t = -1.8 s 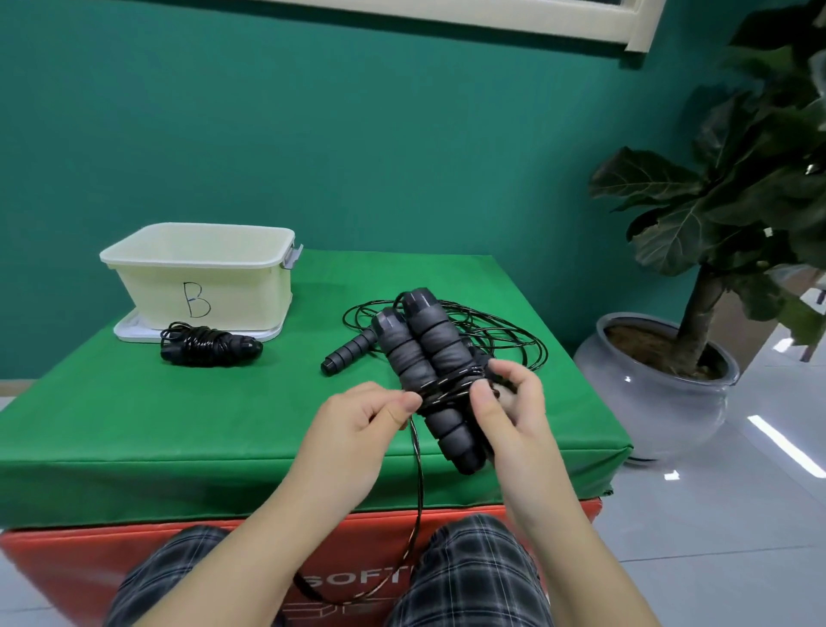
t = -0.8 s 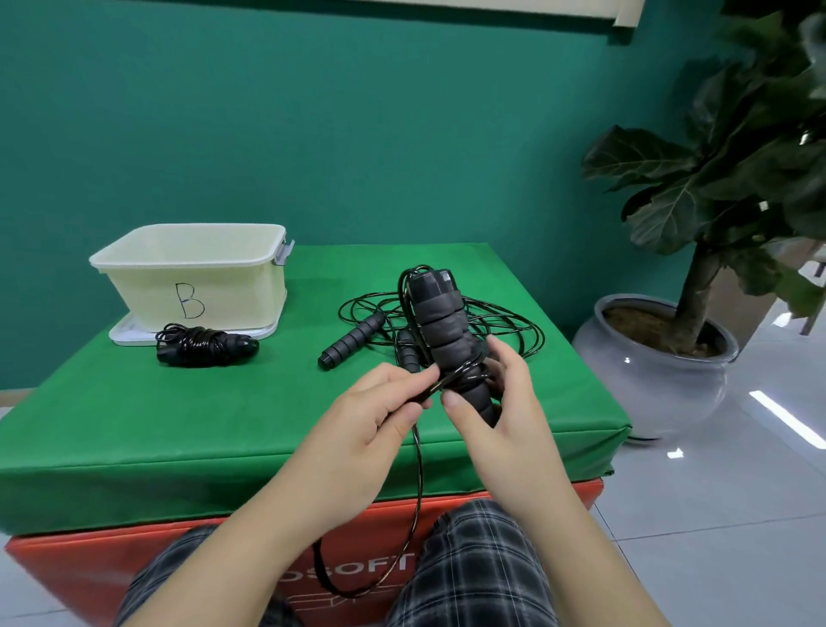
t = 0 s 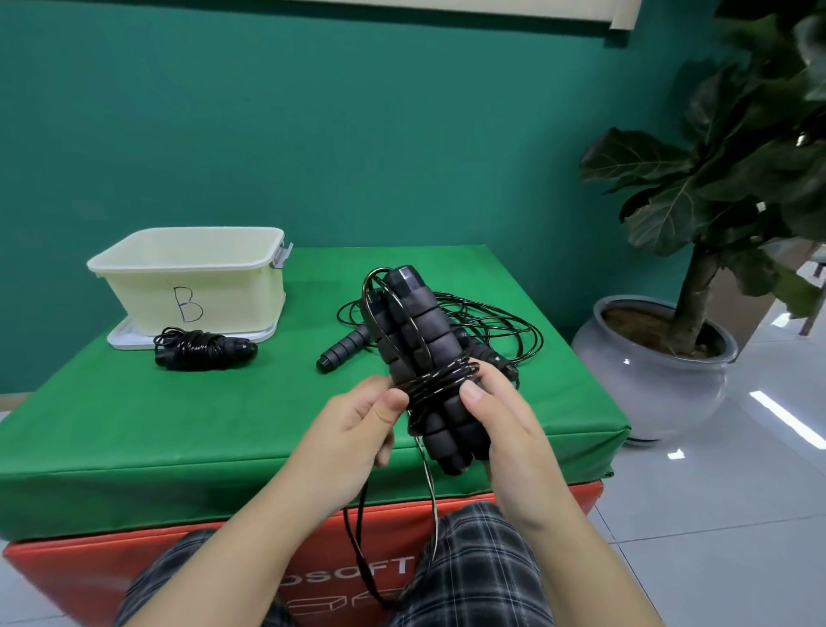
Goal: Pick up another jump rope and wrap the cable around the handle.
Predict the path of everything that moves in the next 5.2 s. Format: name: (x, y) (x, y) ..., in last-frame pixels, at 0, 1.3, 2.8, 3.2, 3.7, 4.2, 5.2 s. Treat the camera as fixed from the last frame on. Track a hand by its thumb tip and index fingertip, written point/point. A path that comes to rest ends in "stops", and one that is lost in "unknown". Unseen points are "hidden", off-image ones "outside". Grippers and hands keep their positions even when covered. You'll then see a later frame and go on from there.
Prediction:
black jump rope with foam handles: (432, 375) (455, 365) (425, 380) (438, 365) (458, 357) (435, 376) (430, 373)
left hand: (412, 389)/(428, 419) (435, 413)/(454, 440) (408, 391)/(381, 433) (416, 394)/(421, 419) (413, 403)/(447, 410) (407, 383)/(415, 400) (406, 381)/(400, 417)
right hand: (454, 393)/(425, 376) (438, 396)/(452, 336) (461, 369)/(434, 354) (410, 418)/(456, 338) (438, 389)/(466, 331) (441, 391)/(444, 357) (459, 373)/(454, 327)

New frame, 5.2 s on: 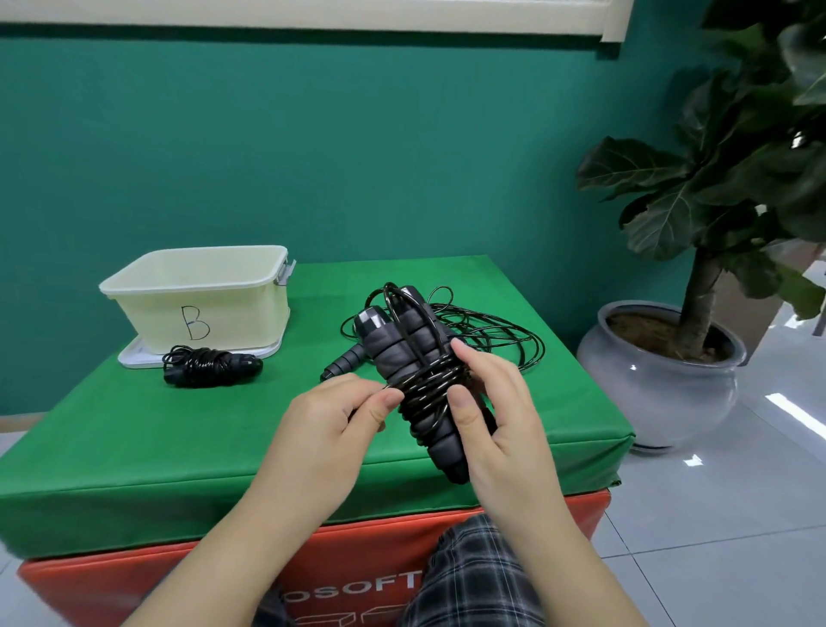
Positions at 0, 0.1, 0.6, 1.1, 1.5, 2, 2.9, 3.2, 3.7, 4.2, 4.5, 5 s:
black jump rope with foam handles: (423, 385) (424, 384) (431, 381) (443, 369) (426, 394) (416, 394) (458, 369) (454, 371) (451, 379) (433, 392) (433, 388) (450, 381)
left hand: (401, 393)/(395, 428) (409, 385)/(398, 420) (410, 407)/(415, 418) (392, 392)/(408, 406) (399, 382)/(404, 419) (410, 379)/(376, 432) (411, 406)/(438, 377) (409, 399)/(427, 386) (391, 395)/(415, 373) (403, 392)/(408, 408) (410, 399)/(415, 390) (426, 405)/(439, 390)
right hand: (452, 385)/(446, 339) (439, 396)/(445, 338) (411, 425)/(453, 341) (433, 401)/(454, 346) (452, 392)/(441, 373) (451, 390)/(428, 357) (444, 402)/(460, 338) (444, 401)/(454, 344) (463, 392)/(454, 339) (471, 376)/(462, 345) (468, 385)/(454, 336) (416, 422)/(460, 335)

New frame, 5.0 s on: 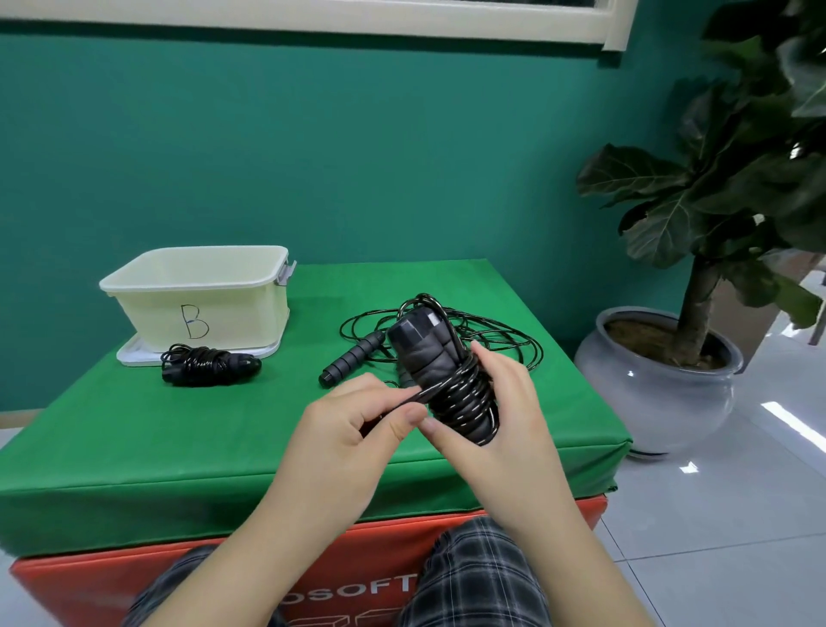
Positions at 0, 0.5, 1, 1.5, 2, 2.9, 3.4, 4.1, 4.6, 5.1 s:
black jump rope with foam handles: (450, 384) (453, 387) (426, 405) (437, 402) (452, 392) (430, 403) (436, 407) (455, 389) (463, 386) (433, 416)
left hand: (426, 407)/(439, 393) (422, 395)/(418, 400) (402, 394)/(396, 432) (410, 399)/(411, 431) (419, 411)/(436, 422) (400, 395)/(416, 391) (405, 390)/(392, 425) (418, 406)/(431, 374) (399, 404)/(398, 417) (394, 399)/(417, 404)
right hand: (416, 424)/(461, 339) (434, 411)/(453, 356) (445, 398)/(443, 349) (464, 385)/(453, 350) (411, 435)/(469, 338) (440, 411)/(433, 363) (476, 379)/(455, 347) (420, 417)/(457, 345) (438, 404)/(467, 336) (442, 418)/(436, 358)

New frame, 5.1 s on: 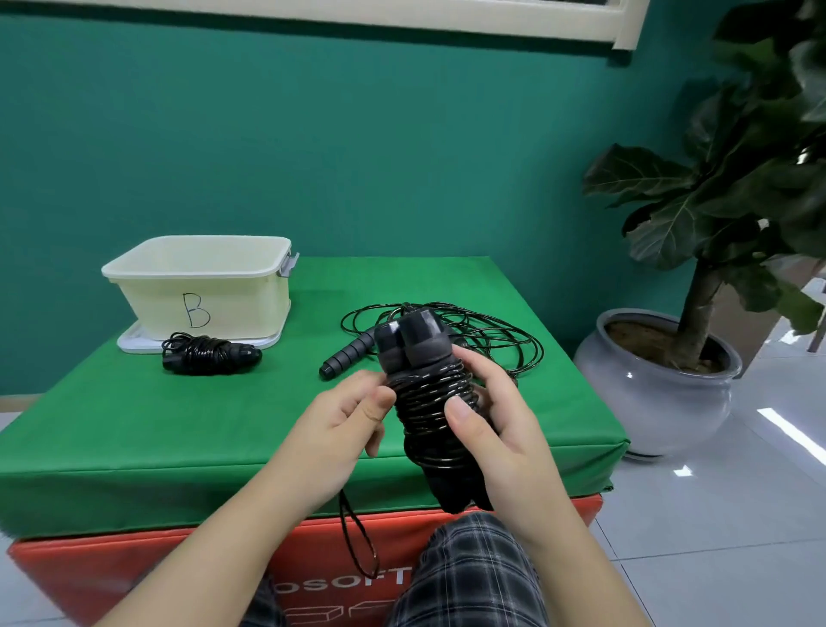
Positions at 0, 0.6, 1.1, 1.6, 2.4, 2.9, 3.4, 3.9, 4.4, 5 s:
black jump rope with foam handles: (435, 408) (451, 395) (463, 380) (445, 392) (448, 397) (463, 390) (469, 386) (449, 407) (444, 405) (451, 404)
left hand: (397, 390)/(419, 397) (418, 394)/(415, 406) (416, 405)/(439, 365) (414, 380)/(428, 378) (415, 371)/(417, 399) (432, 401)/(436, 390) (425, 411)/(452, 385) (410, 389)/(434, 380) (403, 399)/(407, 402) (434, 408)/(425, 402)
right hand: (444, 411)/(440, 351) (439, 407)/(455, 328) (433, 411)/(479, 327) (430, 416)/(441, 341) (476, 370)/(461, 332) (459, 407)/(463, 327) (434, 409)/(466, 347) (437, 412)/(448, 356) (465, 378)/(442, 341) (428, 420)/(466, 354)

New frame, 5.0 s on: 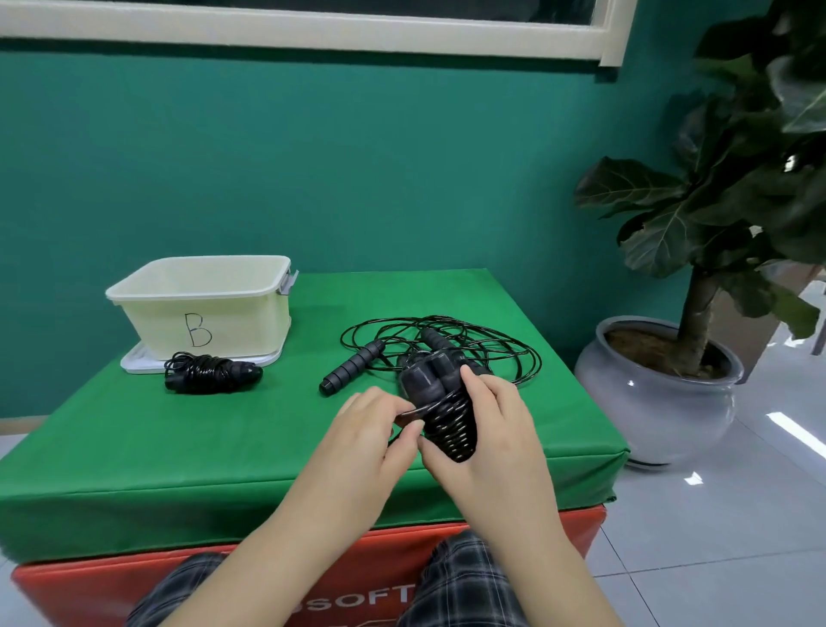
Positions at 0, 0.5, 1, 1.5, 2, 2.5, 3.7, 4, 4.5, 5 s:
black jump rope with foam handles: (445, 419) (431, 438) (376, 478) (313, 459) (316, 455) (314, 460) (302, 460) (302, 458) (305, 456) (310, 460)
left hand: (428, 423)/(420, 417) (422, 410)/(388, 417) (378, 408)/(363, 374) (315, 401)/(318, 367) (318, 417)/(313, 401) (323, 416)/(310, 419) (294, 418)/(292, 422) (290, 417)/(290, 421) (299, 413)/(305, 415) (301, 419)/(318, 413)
right hand: (423, 435)/(459, 369) (423, 435)/(418, 376) (373, 440)/(376, 404) (325, 422)/(331, 399) (323, 425)/(332, 410) (334, 421)/(333, 403) (307, 418)/(301, 410) (301, 410)/(292, 408) (316, 425)/(307, 411) (326, 424)/(313, 419)

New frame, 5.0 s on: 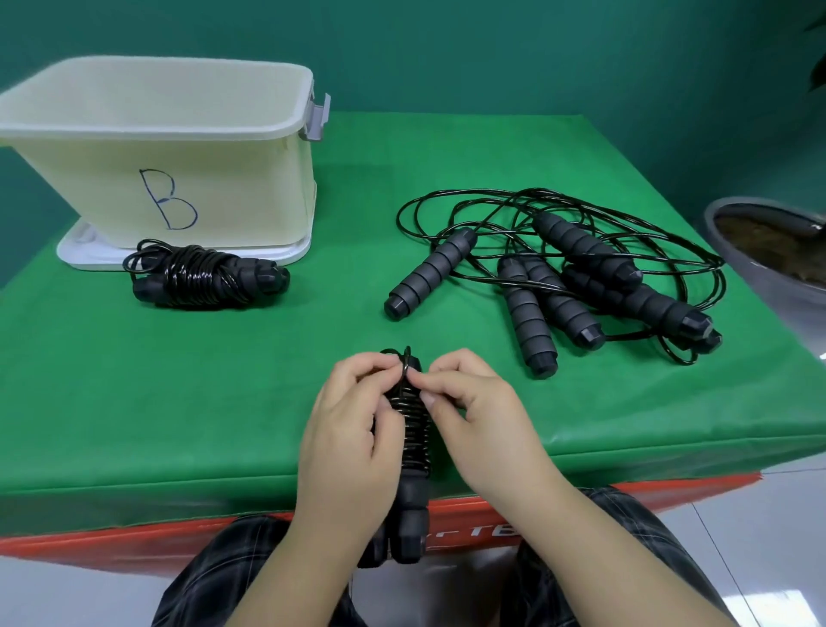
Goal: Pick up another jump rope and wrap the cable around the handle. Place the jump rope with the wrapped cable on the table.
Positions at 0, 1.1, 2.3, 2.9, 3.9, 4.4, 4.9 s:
black jump rope with foam handles: (405, 455) (443, 374) (421, 380) (363, 378) (227, 338) (201, 329) (201, 329)
left hand: (388, 392)/(407, 369) (396, 337)/(388, 362) (397, 360)/(410, 382) (300, 342)/(307, 348) (241, 381)/(275, 317) (326, 376)/(338, 312) (422, 326)/(408, 268)
right hand: (418, 386)/(396, 375) (397, 388)/(426, 324) (381, 376)/(423, 345) (370, 393)/(410, 315) (402, 374)/(395, 345) (436, 355)/(432, 332) (560, 258)/(565, 240)

